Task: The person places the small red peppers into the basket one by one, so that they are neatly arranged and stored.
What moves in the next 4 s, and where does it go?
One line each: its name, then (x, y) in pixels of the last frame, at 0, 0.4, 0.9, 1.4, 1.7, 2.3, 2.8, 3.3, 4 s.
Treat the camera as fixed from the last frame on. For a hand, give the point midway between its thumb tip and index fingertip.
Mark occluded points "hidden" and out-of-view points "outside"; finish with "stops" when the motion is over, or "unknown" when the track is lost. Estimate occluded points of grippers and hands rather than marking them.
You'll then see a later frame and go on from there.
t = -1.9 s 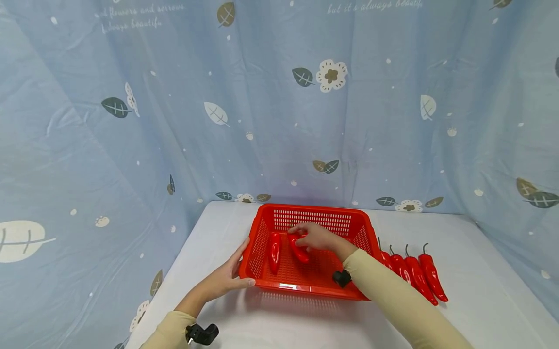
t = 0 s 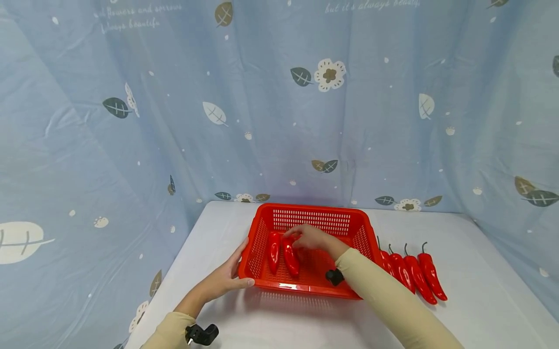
right hand: (287, 244) (289, 242) (295, 240) (301, 238) (305, 236) (317, 229) (330, 228) (344, 230) (362, 231)

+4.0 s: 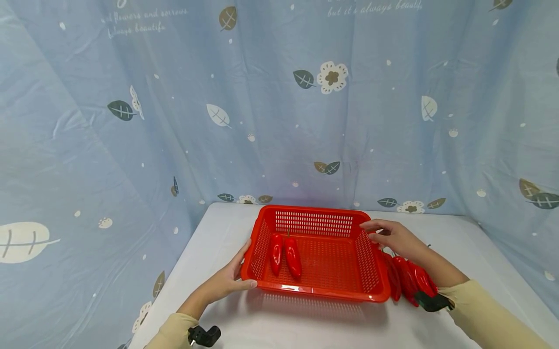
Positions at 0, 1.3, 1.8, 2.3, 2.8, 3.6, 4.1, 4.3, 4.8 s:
small red pepper: (433, 273) (433, 273) (433, 273) (430, 278) (433, 277) (433, 279) (429, 274) (427, 273) (418, 270)
right hand: (365, 233) (406, 244) (422, 253) (427, 268) (430, 268) (430, 267) (428, 263) (427, 261) (418, 258)

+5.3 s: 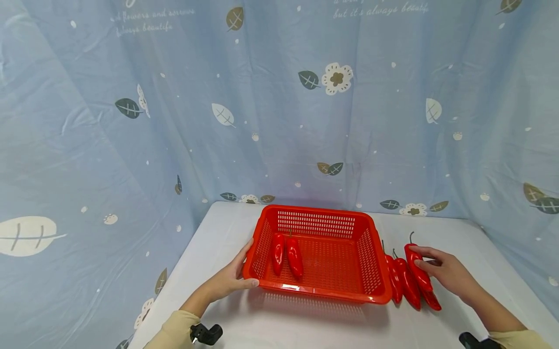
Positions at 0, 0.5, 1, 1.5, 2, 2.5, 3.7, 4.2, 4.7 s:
small red pepper: (418, 268) (408, 264) (403, 260) (393, 256) (382, 254) (369, 250) (344, 239) (333, 241) (324, 245)
right hand: (414, 257) (405, 254) (399, 251) (388, 246) (375, 243) (362, 238) (336, 227) (325, 231) (316, 237)

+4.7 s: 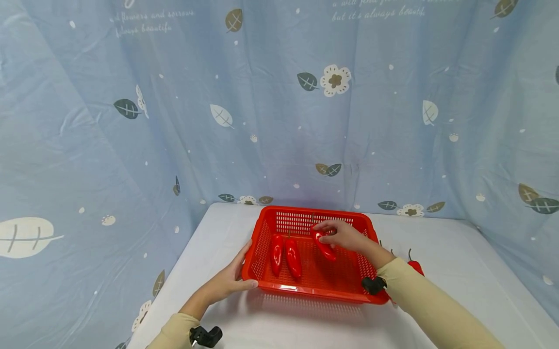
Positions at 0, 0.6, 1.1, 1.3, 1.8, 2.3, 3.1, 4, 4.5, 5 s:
small red pepper: (323, 245) (314, 255) (307, 258) stops
right hand: (315, 237) (305, 248) (299, 252) (298, 253) (300, 255) (303, 252) (313, 243) (331, 236) (342, 237) (352, 236)

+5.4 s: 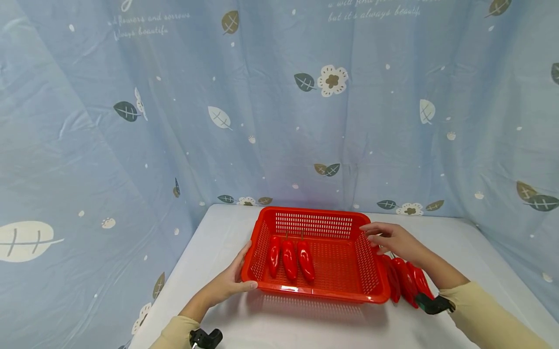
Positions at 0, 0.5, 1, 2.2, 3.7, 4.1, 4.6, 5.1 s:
right hand: (364, 235) (377, 237) (393, 246) (417, 270) (425, 274) stops

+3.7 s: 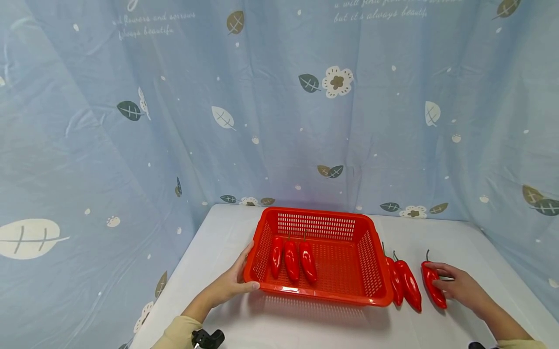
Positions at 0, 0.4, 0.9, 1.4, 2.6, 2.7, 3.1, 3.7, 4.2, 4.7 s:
small red pepper: (432, 284) (432, 284) (432, 283) (430, 281) (422, 276) (420, 276) (417, 272) (409, 267) (401, 261) (387, 259)
right hand: (429, 278) (429, 277) (430, 277) (428, 275) (419, 269) (418, 269) (413, 264) (406, 259) (398, 253) (382, 249)

